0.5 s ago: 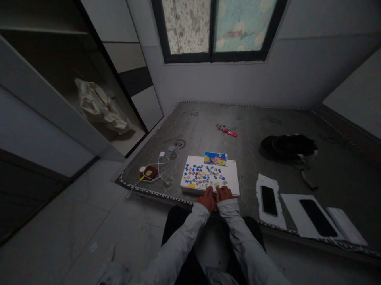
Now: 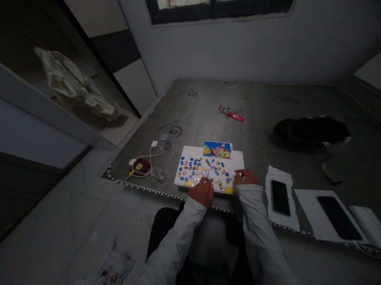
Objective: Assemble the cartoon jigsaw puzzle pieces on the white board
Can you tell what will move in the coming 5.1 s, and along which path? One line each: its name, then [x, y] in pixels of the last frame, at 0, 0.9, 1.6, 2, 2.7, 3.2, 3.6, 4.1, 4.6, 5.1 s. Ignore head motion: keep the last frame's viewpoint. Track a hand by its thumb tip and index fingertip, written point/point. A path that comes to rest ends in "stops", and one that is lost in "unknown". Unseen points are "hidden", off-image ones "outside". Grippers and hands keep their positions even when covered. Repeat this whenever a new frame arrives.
small yellow and blue jigsaw piece: hidden hidden hidden hidden hidden [194, 172] [201, 176] hidden hidden hidden
left hand: [209, 185]/[210, 182] [187, 168]/[185, 168] [188, 168]/[187, 167] [188, 170]/[188, 169] [188, 170]/[189, 170] [192, 175]/[194, 175] [197, 183]/[198, 181] [198, 182]/[200, 186] [199, 182]/[200, 187] [195, 181]/[200, 185]
right hand: [237, 173]/[235, 172] [234, 169]/[241, 168] [226, 175]/[232, 171] [226, 169]/[231, 171] [223, 171]/[229, 172] [223, 171]/[228, 173] unknown

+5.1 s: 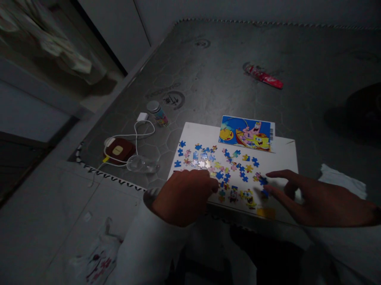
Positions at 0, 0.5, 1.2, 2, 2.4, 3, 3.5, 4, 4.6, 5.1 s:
left hand: [203, 189]/[211, 193] [201, 186]/[206, 185] [212, 193]/[215, 194] [209, 191]/[208, 185] [207, 185]/[206, 184] [200, 185]/[203, 180] [198, 186]/[199, 184] [197, 187]/[202, 183] [196, 188]/[196, 186] [197, 189]/[198, 185]
right hand: [267, 181]/[263, 177] [268, 180]/[263, 178] [270, 182]/[263, 177] [269, 181]/[263, 177] [270, 183]/[264, 177] [272, 184]/[265, 177] [271, 184]/[265, 177] [275, 182]/[267, 176] stops

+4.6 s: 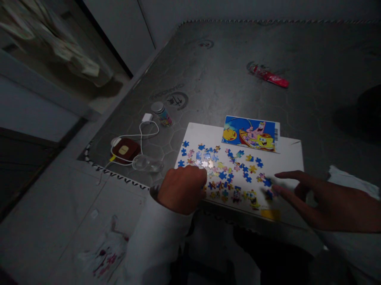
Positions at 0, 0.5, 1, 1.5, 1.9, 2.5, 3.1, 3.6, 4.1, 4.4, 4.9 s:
left hand: [199, 187]/[199, 186] [200, 188]/[201, 185] [200, 188]/[201, 185] [198, 187]/[200, 184] [198, 187]/[199, 185] [197, 188]/[200, 186] [197, 187]/[200, 185] [197, 187]/[200, 186] [199, 188]/[202, 182] [206, 183]/[206, 180] [207, 185]/[209, 181]

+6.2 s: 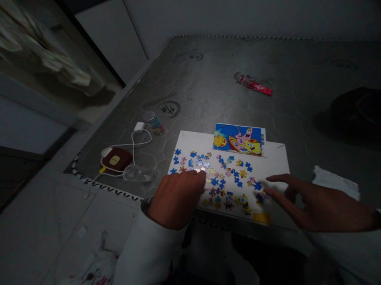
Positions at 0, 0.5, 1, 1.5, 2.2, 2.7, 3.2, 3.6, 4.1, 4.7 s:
left hand: [198, 185]/[200, 187] [199, 186]/[204, 183] [204, 188]/[200, 186] [199, 186]/[205, 183] [198, 186]/[203, 184] [199, 190]/[200, 186] [199, 192]/[205, 189] [193, 187]/[199, 182] [193, 183]/[197, 179] [193, 175]/[193, 173]

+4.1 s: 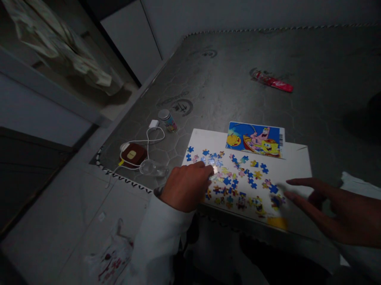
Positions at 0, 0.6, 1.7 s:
left hand: [205, 181]/[208, 177] [205, 173]/[204, 171] [199, 180]/[210, 170]

